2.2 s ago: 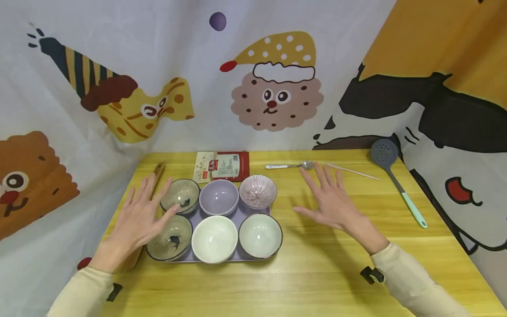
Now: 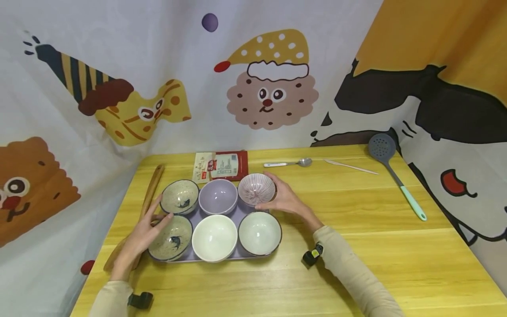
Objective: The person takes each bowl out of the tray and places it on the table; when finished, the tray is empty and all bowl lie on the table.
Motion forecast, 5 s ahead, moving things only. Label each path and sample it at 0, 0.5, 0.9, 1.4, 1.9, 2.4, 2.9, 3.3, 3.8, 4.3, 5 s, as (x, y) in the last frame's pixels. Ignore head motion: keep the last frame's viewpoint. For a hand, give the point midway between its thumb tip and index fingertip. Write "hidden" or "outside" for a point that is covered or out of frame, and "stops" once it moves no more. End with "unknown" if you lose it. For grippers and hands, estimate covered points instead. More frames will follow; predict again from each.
pink striped bowl: (257, 190) (259, 186) (271, 180) (303, 171) (337, 168) (366, 171) (378, 176) stops
right hand: (261, 189) (263, 186) (276, 181) (308, 172) (343, 169) (373, 171) (385, 177) (390, 177) (391, 168) (362, 166) (307, 185)

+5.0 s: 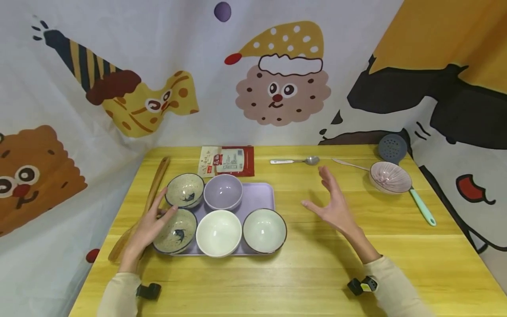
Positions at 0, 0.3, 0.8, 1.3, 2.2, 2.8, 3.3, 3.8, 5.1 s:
white bowl with dark rim: (265, 231) (265, 231) (265, 231) (264, 231) (282, 218) (310, 211) (339, 208) (366, 208) (414, 217)
right hand: (315, 185) (294, 200) (268, 228) (268, 233) (284, 221) (313, 213) (343, 209) (370, 210) (422, 219)

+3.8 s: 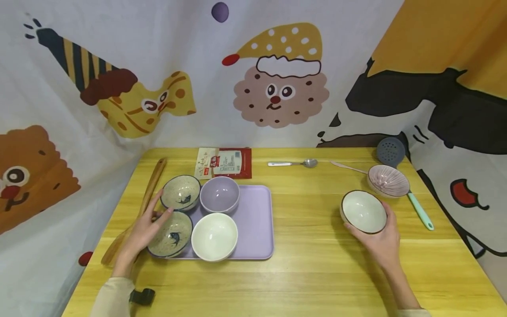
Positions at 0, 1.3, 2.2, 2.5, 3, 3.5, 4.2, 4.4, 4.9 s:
white bowl with dark rim: (364, 212) (412, 221) stops
right hand: (368, 214) (420, 223) (405, 198) (375, 190) (329, 183) (272, 191) (225, 230) (220, 237) (217, 239)

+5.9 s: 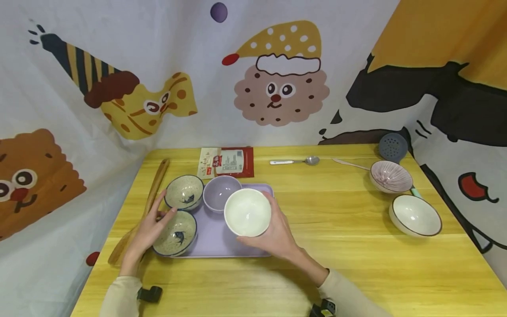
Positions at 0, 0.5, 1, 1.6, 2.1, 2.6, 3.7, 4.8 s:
plain white bowl: (247, 213) (283, 194) (315, 184) (338, 180) (347, 178) stops
right hand: (252, 215) (287, 197) (321, 187) (343, 183) (351, 179) (353, 177) (319, 167) (229, 194)

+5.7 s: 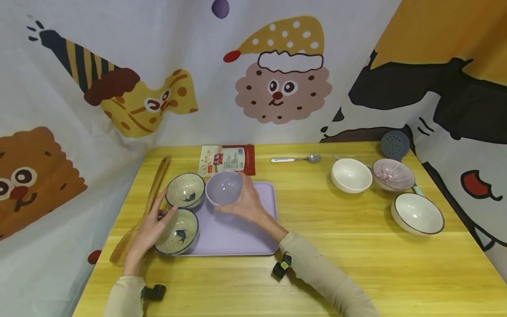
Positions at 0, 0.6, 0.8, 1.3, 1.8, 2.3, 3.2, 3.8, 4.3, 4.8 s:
purple bowl: (224, 188) (233, 181) (241, 178) (276, 177) (312, 184) (345, 198) (369, 213) stops
right hand: (227, 189) (237, 181) (245, 179) (279, 179) (316, 185) (350, 199) (375, 215) (377, 215) (381, 218) (369, 201)

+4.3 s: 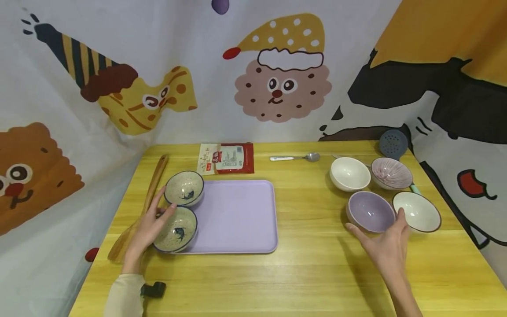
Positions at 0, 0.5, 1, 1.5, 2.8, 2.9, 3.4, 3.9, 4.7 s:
left hand: (169, 196) (169, 196) (169, 196) (168, 195) (173, 200) (174, 202) (176, 205) stops
right hand: (379, 216) (367, 200) (310, 189) (265, 184) (247, 187) (242, 186) (218, 184) (205, 184) (198, 186)

